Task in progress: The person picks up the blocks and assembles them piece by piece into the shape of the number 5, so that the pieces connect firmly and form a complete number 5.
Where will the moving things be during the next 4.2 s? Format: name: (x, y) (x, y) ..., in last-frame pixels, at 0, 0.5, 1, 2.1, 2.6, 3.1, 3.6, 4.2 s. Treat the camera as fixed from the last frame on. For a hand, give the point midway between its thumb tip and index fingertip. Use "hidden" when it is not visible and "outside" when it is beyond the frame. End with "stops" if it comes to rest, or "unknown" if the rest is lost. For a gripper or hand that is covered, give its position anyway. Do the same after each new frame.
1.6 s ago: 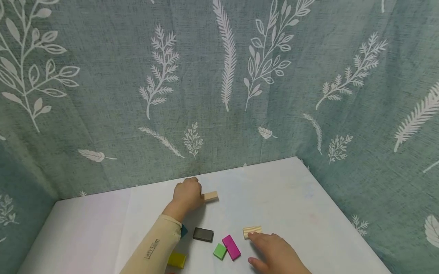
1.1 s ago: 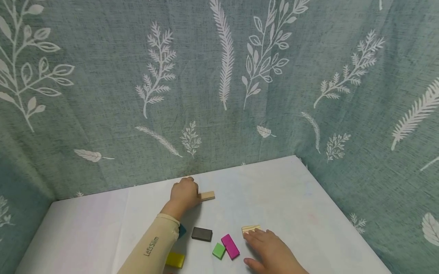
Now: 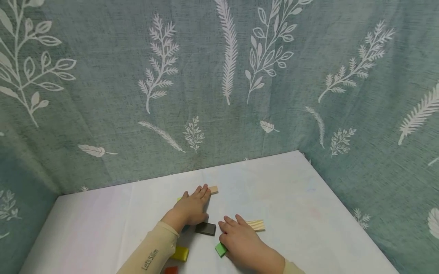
green square block: (221, 249) (227, 199) (224, 188) stops
pale lime square block: (179, 200) (179, 200) (179, 200) (179, 200) (179, 200) (179, 200) (181, 201) (136, 227)
left hand: (204, 201) (202, 202) (201, 202) (202, 200) (184, 183) (167, 211) (178, 202) (135, 225)
right hand: (218, 246) (225, 200) (220, 189) (217, 189) (219, 189) (233, 221) (247, 250) (247, 249)

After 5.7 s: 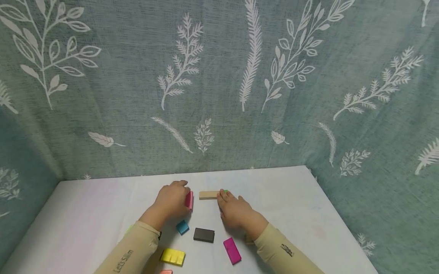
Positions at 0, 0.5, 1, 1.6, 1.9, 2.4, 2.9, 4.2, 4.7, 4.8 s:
left hand: (183, 200) (187, 201) (190, 201) (193, 201) (194, 202) (195, 202) (197, 199) outside (170, 251) (176, 232)
right hand: (214, 203) (212, 203) (212, 204) (212, 203) (213, 203) (212, 203) (209, 203) outside outside outside

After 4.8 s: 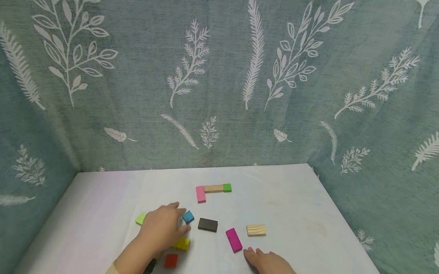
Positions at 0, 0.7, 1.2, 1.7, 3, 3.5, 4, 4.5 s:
dark brown rectangular block: (208, 225) (208, 225) (208, 225) (208, 225) (208, 225) (212, 228) (204, 216) (204, 212)
left hand: (183, 220) (193, 197) (195, 196) (194, 208) (204, 221) (202, 228) (195, 219) (196, 215)

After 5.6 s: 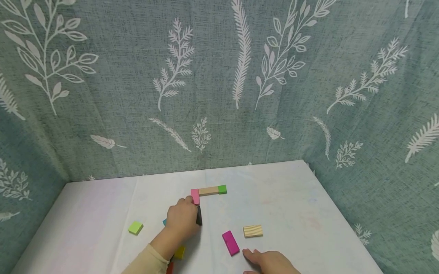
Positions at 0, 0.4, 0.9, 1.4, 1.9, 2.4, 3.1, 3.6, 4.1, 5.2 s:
long plain wooden block: (155, 254) (155, 254) (155, 254) (155, 254) (155, 254) (155, 254) (155, 254) (148, 260) (148, 264) (212, 218)
left hand: (189, 220) (194, 206) (193, 211) (193, 210) (184, 195) (145, 210) (118, 244) (131, 239) (158, 204) (189, 205)

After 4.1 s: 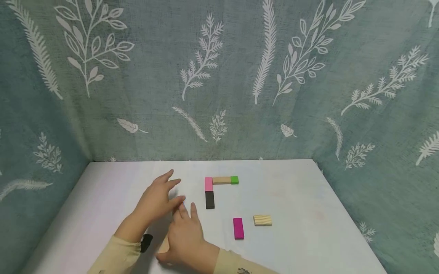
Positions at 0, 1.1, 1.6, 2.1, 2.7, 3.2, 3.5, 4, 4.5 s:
long plain wooden block: (164, 244) (224, 207) (224, 207) stops
left hand: (178, 189) (204, 193) stops
right hand: (164, 238) (218, 209) (219, 207) (220, 207) (220, 205) (220, 205) (220, 204) (221, 206) (245, 200)

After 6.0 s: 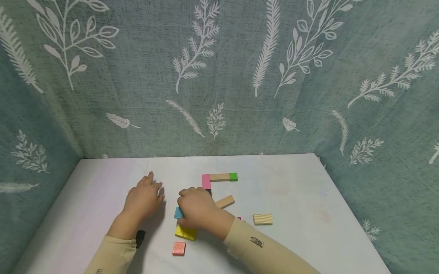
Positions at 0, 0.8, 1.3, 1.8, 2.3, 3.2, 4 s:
blue square block: (179, 212) (245, 197) (246, 199) (241, 198) stops
left hand: (157, 190) (205, 191) (208, 194) (208, 196) (208, 196) (208, 195) (202, 205)
right hand: (178, 212) (242, 199) (240, 199) (238, 202) (236, 203) (227, 220) (257, 219)

